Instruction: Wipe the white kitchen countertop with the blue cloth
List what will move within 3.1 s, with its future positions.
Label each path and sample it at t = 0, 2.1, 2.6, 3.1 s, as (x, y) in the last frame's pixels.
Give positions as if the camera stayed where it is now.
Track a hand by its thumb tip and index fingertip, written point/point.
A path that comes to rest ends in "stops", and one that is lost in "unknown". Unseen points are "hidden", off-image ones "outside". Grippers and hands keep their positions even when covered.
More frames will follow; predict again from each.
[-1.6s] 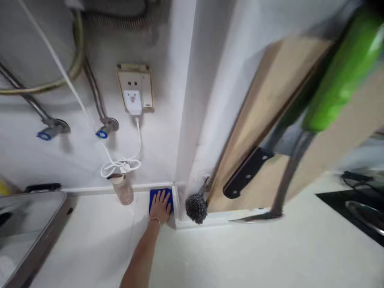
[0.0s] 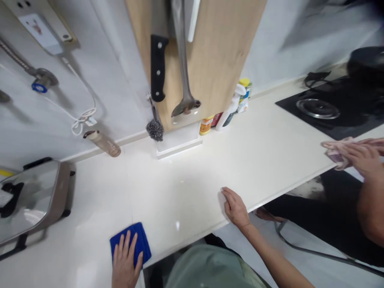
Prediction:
blue cloth: (130, 247) (212, 161) (210, 153) (201, 161)
right hand: (228, 203)/(222, 192) (202, 162)/(201, 151) (201, 154)/(202, 145) (192, 164)/(191, 154)

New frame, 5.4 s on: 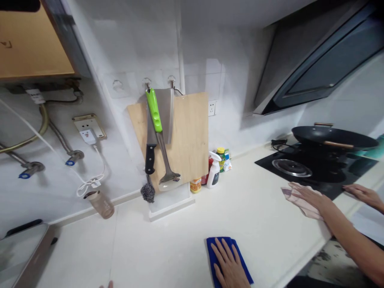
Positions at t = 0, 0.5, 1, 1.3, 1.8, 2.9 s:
blue cloth: (228, 262) (214, 227) (193, 226) (162, 237) (182, 278) outside
right hand: (217, 264)/(211, 245) (205, 228)/(203, 214) (183, 229)/(184, 214) (150, 249)/(152, 230) outside/(165, 270) outside/(225, 267)

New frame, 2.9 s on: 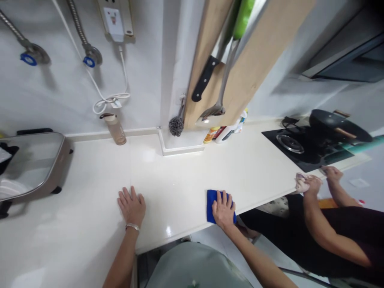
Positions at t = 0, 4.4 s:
blue cloth: (220, 206) (192, 192)
left hand: (140, 196)/(132, 188) (147, 192)/(144, 184)
right hand: (215, 203)/(218, 191) (181, 198)/(182, 182)

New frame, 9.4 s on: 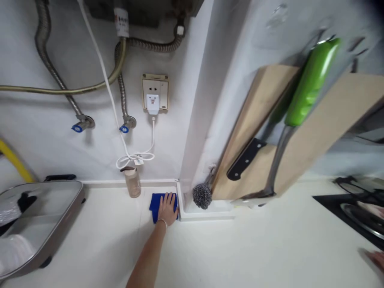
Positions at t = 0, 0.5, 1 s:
blue cloth: (163, 207) (162, 240) (165, 238)
left hand: (176, 208)/(175, 195) (175, 247)/(177, 229) (168, 239)/(171, 234)

